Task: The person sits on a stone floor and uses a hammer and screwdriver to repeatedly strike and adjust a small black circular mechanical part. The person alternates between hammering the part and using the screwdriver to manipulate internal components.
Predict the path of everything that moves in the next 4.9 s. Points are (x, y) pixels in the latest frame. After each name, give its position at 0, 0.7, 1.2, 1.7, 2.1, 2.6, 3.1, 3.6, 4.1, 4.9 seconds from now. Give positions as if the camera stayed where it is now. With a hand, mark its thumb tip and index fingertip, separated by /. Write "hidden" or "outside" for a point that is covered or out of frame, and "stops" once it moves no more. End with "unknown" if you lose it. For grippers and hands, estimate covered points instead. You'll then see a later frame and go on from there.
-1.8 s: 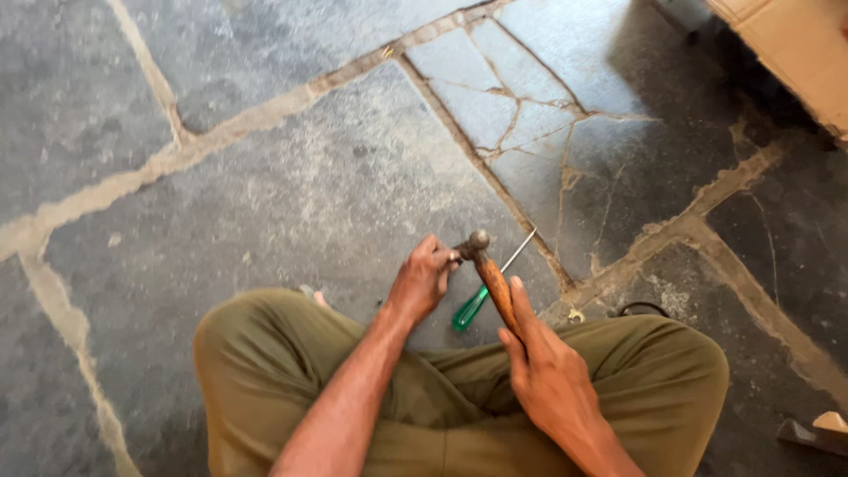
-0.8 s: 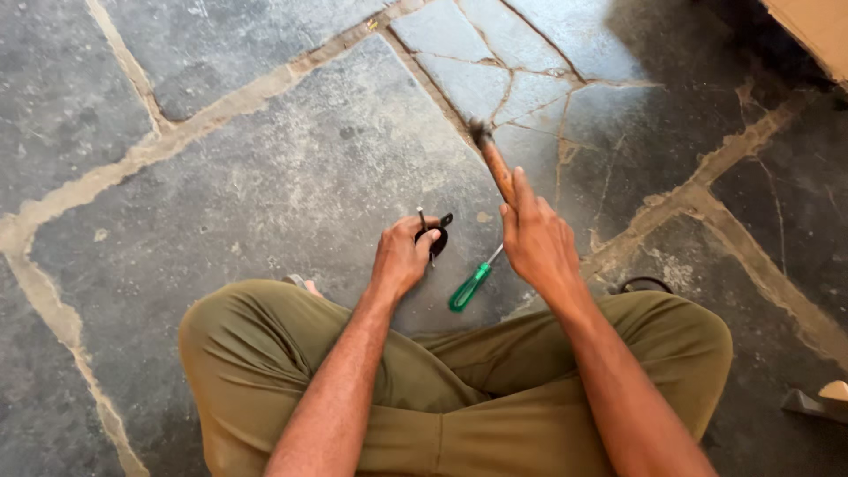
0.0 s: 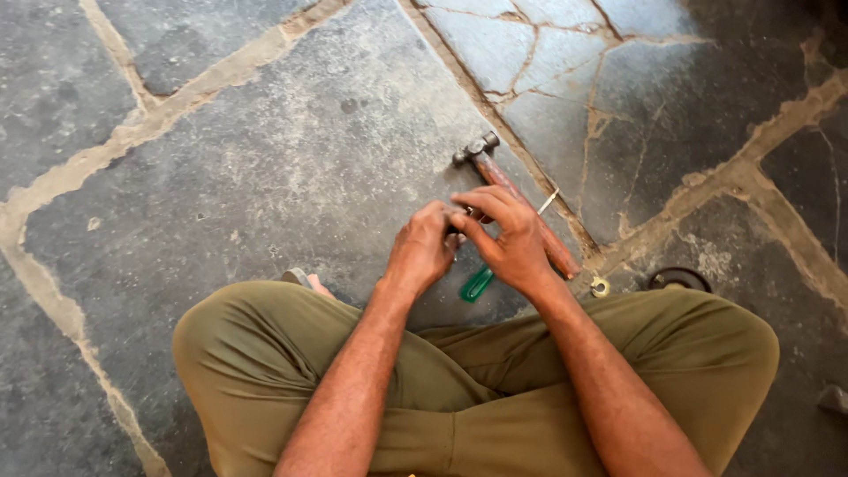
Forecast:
black round horn part with bracket: (456, 228) (460, 239) (465, 223) (439, 203) (427, 207) (425, 224) (452, 205) (443, 233) (444, 235) (453, 235)
thin metal screwdriver rod: (465, 215) (510, 215) (518, 214) (498, 250) (463, 314) (562, 260) (560, 213) (483, 225) (469, 221) (467, 222)
small silver metal terminal tab: (458, 252) (472, 257) (470, 245) (444, 231) (423, 239) (412, 256) (462, 227) (457, 240) (454, 251) (459, 254)
left hand: (456, 235)/(459, 216) (451, 228)/(446, 219) (431, 175)/(492, 203) (410, 167)/(457, 177) (386, 161)/(444, 177) (389, 166)/(440, 205) (454, 185)/(465, 175) (459, 224)/(457, 194) (439, 219)/(455, 197) (449, 218)/(468, 202)
right hand: (460, 217)/(463, 192) (534, 181)/(532, 193) (574, 167)/(558, 186) (503, 248)/(501, 257) (498, 339)/(502, 321) (656, 255)/(632, 248) (612, 205)/(595, 209) (493, 213)/(497, 209) (469, 221)/(474, 217) (465, 226)/(469, 217)

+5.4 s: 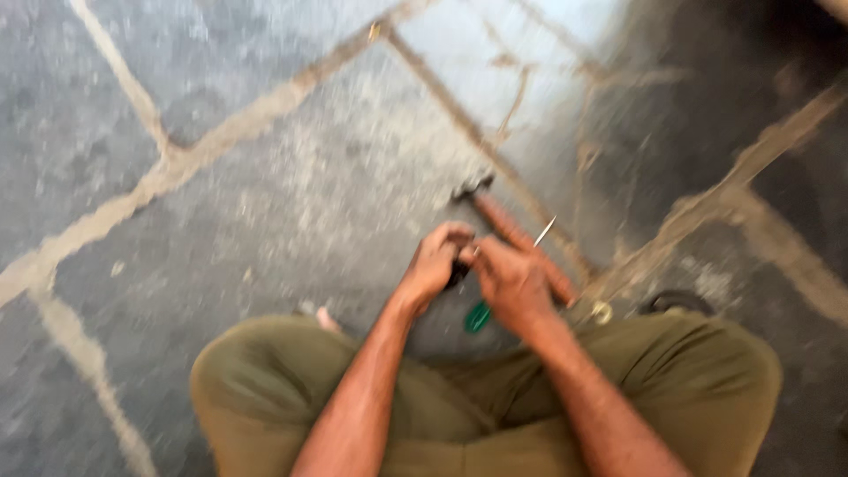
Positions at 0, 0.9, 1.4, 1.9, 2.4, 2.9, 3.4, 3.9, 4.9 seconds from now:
ball-peen hammer with wooden handle: (515, 238) (515, 238) (513, 230) (505, 226) (506, 227) (506, 226) (598, 184) (548, 309) (579, 309)
black round horn part with bracket: (456, 266) (449, 271) (445, 273) (446, 286) (447, 287) (453, 292) (462, 268) (459, 275) (457, 275)
thin metal screwdriver rod: (469, 249) (442, 248) (429, 247) (429, 252) (429, 254) (440, 259) (458, 260) (469, 275) (458, 270)
small silver metal terminal tab: hidden hidden (455, 286) (459, 296) (462, 297) (468, 299) (468, 286) (467, 290) (512, 227)
right hand: (471, 256)/(475, 251) (468, 218)/(481, 207) (511, 250)/(529, 227) (507, 250)/(522, 225) (507, 248)/(523, 223) (508, 244)/(525, 220) (570, 236)/(585, 217) (548, 362)/(576, 297) (576, 353)/(607, 286)

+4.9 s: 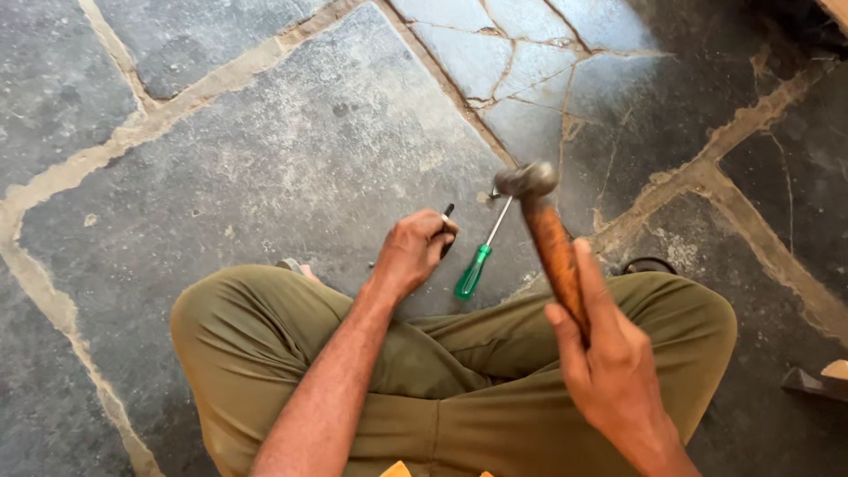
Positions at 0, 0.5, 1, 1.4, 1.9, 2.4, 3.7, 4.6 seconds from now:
ball-peen hammer with wooden handle: (558, 258) (514, 178) (501, 194) (531, 197) stops
black round horn part with bracket: (441, 238) (425, 236) (425, 236) (425, 236) (435, 240) (408, 177) (386, 165) (367, 161)
thin metal screwdriver rod: (443, 225) (410, 195) (376, 214) (383, 246) stops
left hand: (447, 236)/(452, 229) (417, 200)/(415, 192) (367, 224)/(363, 219) (413, 211)/(397, 208) (431, 241)/(422, 234) (404, 174)/(414, 170) (386, 153)/(390, 151) (361, 132)/(383, 140)
right hand: (553, 306)/(585, 240) (509, 201)/(527, 162) (500, 223)/(513, 201) (526, 212)/(522, 185) (497, 218)/(504, 197) (494, 205)/(502, 207) unknown

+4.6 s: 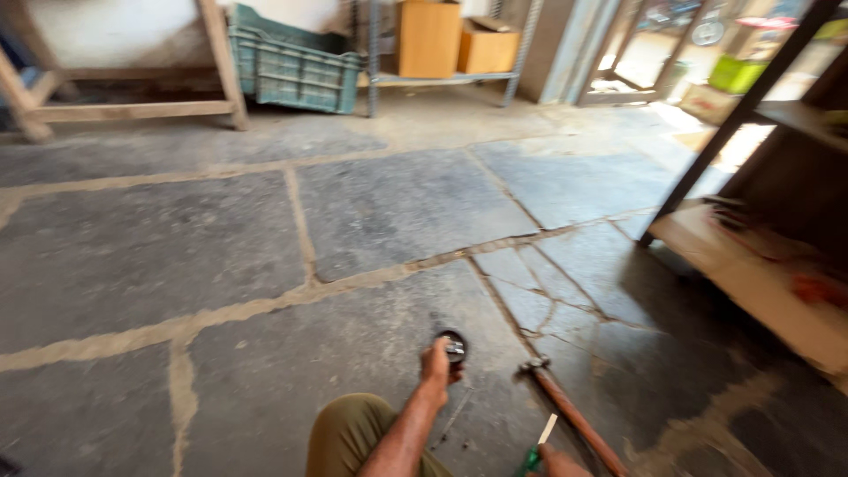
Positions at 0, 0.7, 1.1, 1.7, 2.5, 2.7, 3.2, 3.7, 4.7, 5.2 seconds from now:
black round horn part with bracket: (450, 348) (445, 335) (463, 370) (483, 427) (488, 417) (488, 417) (488, 417) (478, 429) (477, 369) (472, 383)
thin metal screwdriver rod: (454, 415) (454, 415) (454, 415) (454, 415) (459, 410) (472, 402) (511, 379) (538, 387) (526, 382) (533, 386)
left hand: (446, 330)/(458, 340) (424, 315)/(451, 326) (449, 349)/(466, 365) (487, 418)/(480, 428) (441, 435)/(434, 428) (438, 420)/(434, 411) (501, 407)/(501, 399) (471, 416)/(464, 414) (455, 348)/(485, 358) (454, 364)/(484, 363)
right hand: (521, 468)/(530, 455) outside outside (528, 449)/(540, 449) (503, 451)/(503, 441) (512, 437)/(516, 433) (507, 428)/(503, 412) (537, 410)/(523, 412) (520, 418)/(517, 400) (511, 416)/(511, 400)

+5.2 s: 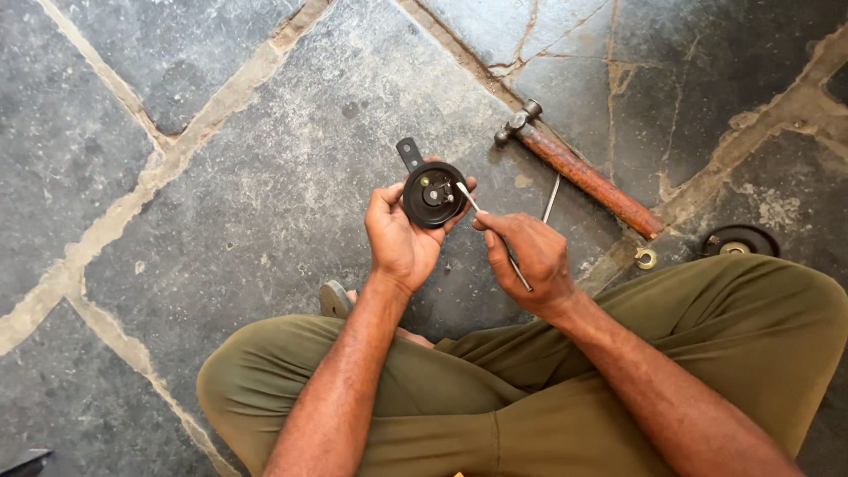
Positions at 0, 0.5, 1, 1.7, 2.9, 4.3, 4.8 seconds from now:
black round horn part with bracket: (435, 193) (441, 201) (449, 206) (448, 209) (464, 227) stops
thin metal screwdriver rod: (494, 236) (479, 233) (480, 237) (497, 239) (564, 191) (502, 213) (429, 200)
left hand: (398, 184)/(439, 163) (406, 173)/(443, 172) (426, 181)/(448, 177) (415, 178)/(457, 182) (435, 180)/(470, 196) (452, 221)/(460, 190) (445, 199)/(441, 191)
right hand: (489, 233)/(483, 217) (479, 243)/(474, 224) (480, 245)/(475, 223) (485, 239)/(478, 216) (544, 170)/(541, 165) (492, 214)/(497, 209) (509, 197)/(522, 170)

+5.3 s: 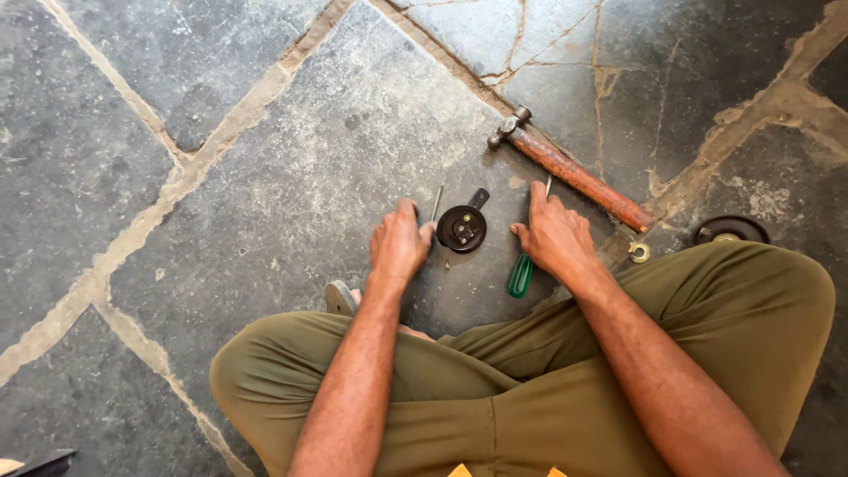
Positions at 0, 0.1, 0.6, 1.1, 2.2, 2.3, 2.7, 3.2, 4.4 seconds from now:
ball-peen hammer with wooden handle: (572, 171) (572, 171) (572, 171) (541, 181) stops
black round horn part with bracket: (461, 228) (461, 228) (461, 228) (461, 228) (455, 199) (456, 194) (456, 198) (460, 210) (463, 234)
thin metal screwdriver rod: (433, 219) (428, 220) (418, 220) hidden (534, 190) (537, 188) (536, 188) (537, 184) (505, 205)
left hand: (430, 226)/(414, 217) (428, 229)/(417, 220) (420, 238)/(406, 213) (426, 217)/(421, 209) (455, 216)/(455, 193) (459, 207)/(455, 190) (459, 211)/(455, 191) (444, 217)/(442, 196) (466, 235)/(471, 197)
right hand: (514, 228)/(539, 192) (515, 228)/(538, 192) (556, 199)/(578, 155) (532, 199)/(548, 163) (552, 167)/(541, 178) (554, 165)/(542, 177) (554, 163)/(543, 176) (558, 164)/(545, 173) (512, 200)/(509, 194)

